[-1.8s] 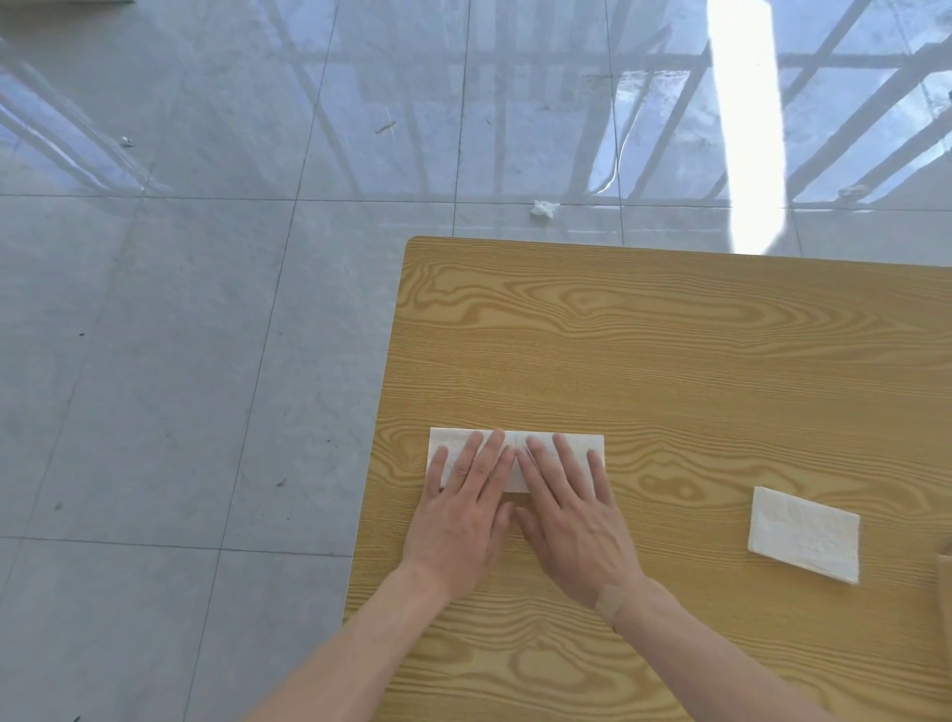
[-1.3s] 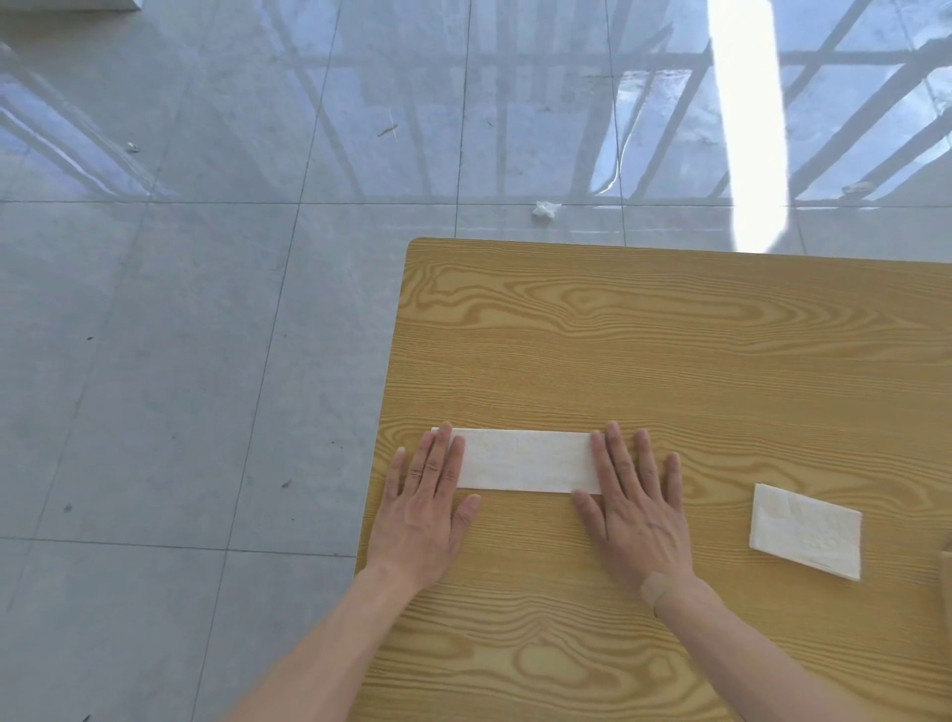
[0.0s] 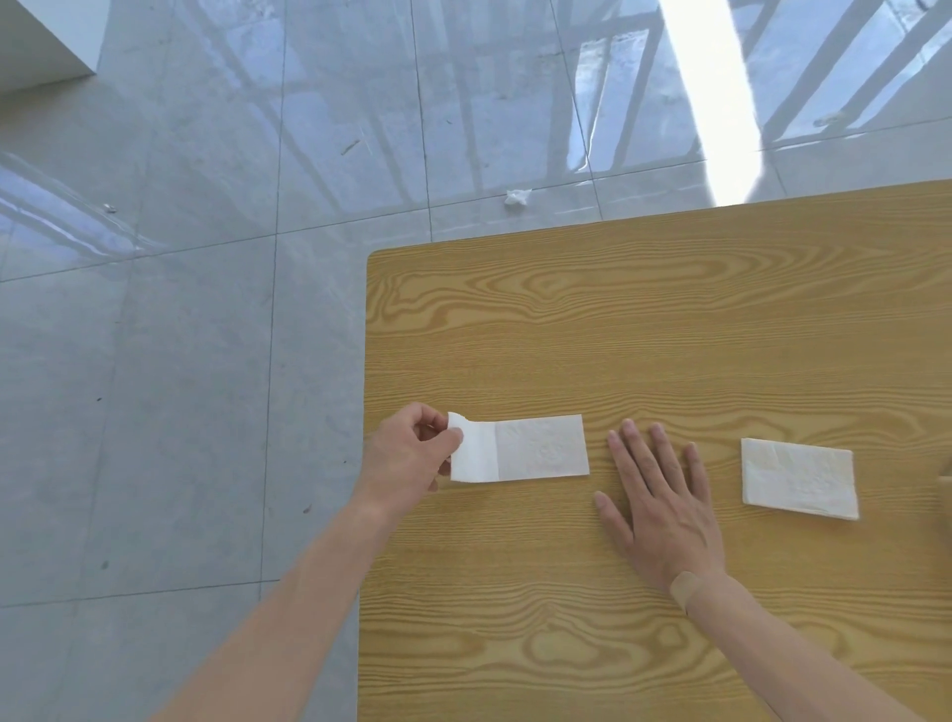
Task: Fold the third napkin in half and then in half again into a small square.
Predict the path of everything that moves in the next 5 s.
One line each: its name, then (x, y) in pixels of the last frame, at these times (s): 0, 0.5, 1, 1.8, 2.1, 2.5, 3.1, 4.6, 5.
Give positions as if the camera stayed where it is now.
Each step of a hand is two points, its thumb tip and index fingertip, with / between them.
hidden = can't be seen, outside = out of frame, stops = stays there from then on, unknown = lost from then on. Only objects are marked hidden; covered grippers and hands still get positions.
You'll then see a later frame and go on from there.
white paper napkin: (518, 448) (559, 446) (562, 446) (541, 446) (542, 448) (541, 451) (545, 476) (822, 499) (813, 480)
left hand: (455, 432)/(449, 431) (562, 429)/(552, 428) (573, 431)/(566, 430) (551, 513)/(531, 446) (519, 464)/(502, 413) (507, 461)/(505, 430) (510, 477)/(515, 470) (765, 483)/(766, 479) (768, 465)/(760, 463)
right hand: (604, 493)/(623, 434) (603, 492)/(620, 435) (603, 492)/(620, 435) (556, 503)/(563, 441) (556, 459)/(568, 406) (550, 463)/(557, 413) (582, 475)/(585, 468) (868, 502)/(867, 505) (858, 482)/(858, 480)

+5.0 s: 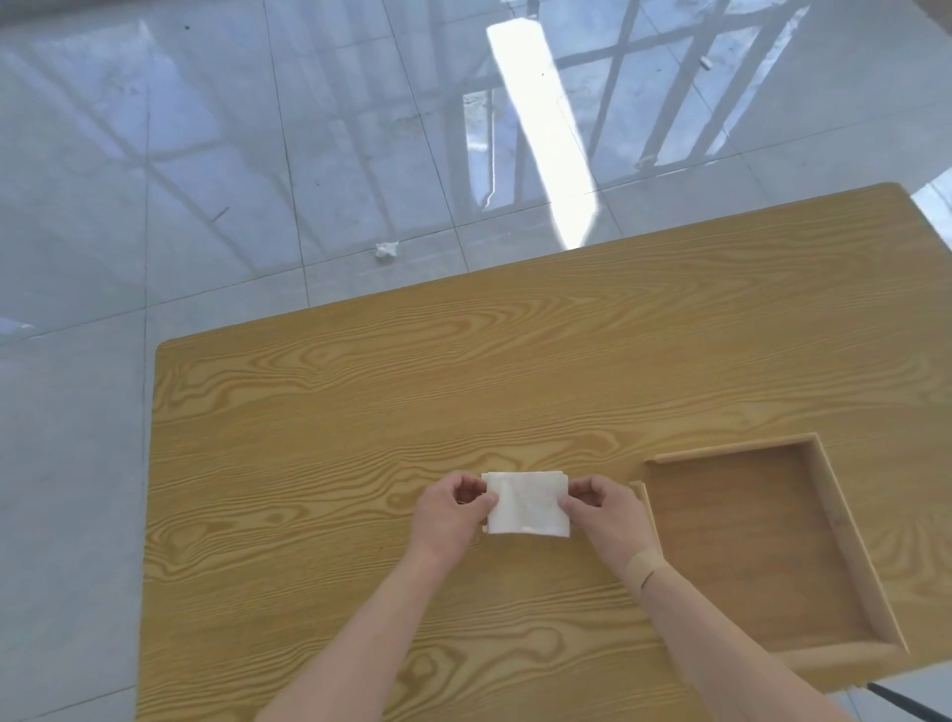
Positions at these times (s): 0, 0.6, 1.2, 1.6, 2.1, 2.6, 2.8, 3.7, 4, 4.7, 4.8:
white paper napkin: (528, 503) (523, 502) (523, 502) (523, 501) (522, 501) (521, 503) (519, 506) (565, 565) (629, 583) (790, 585) (788, 583)
stack of folded white napkins: hidden hidden hidden hidden (522, 504) (521, 505) (519, 509) (565, 567) (629, 586) (793, 589) (792, 587)
left hand: (493, 496)/(487, 495) (489, 498)/(483, 497) (488, 494)/(482, 493) (486, 493)/(478, 495) (498, 497)/(485, 468) (492, 505)/(486, 481) (489, 505)/(485, 486) (520, 551)/(527, 546) (578, 566)/(584, 556) (736, 584)/(737, 576) (735, 582)/(734, 575)
right hand: (562, 500)/(561, 498) (558, 494)/(559, 494) (557, 493)/(560, 493) (557, 493)/(564, 488) (545, 505)/(551, 464) (547, 506)/(551, 476) (544, 506)/(546, 492) (591, 569)/(606, 549) (669, 589)/(667, 571) (823, 574)/(813, 562) (821, 571)/(812, 559)

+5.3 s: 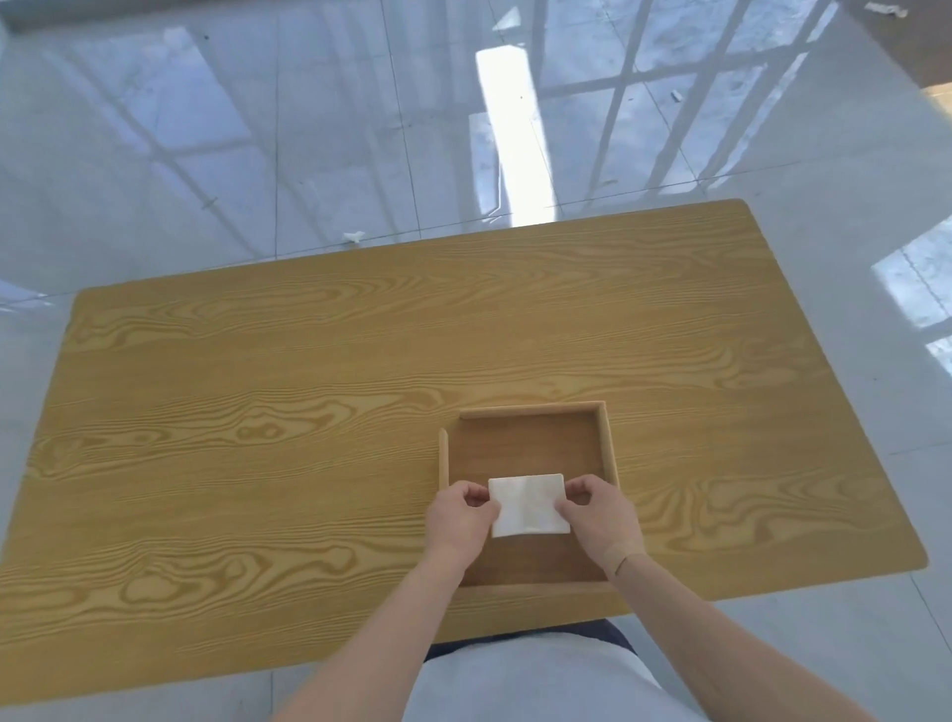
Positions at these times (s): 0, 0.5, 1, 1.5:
left hand: (497, 502)/(493, 499) (488, 496)/(483, 497) (487, 488)/(482, 494) (484, 478)/(478, 483)
right hand: (562, 497)/(561, 490) (565, 486)/(563, 485) (564, 485)/(566, 481) (569, 463)/(566, 453)

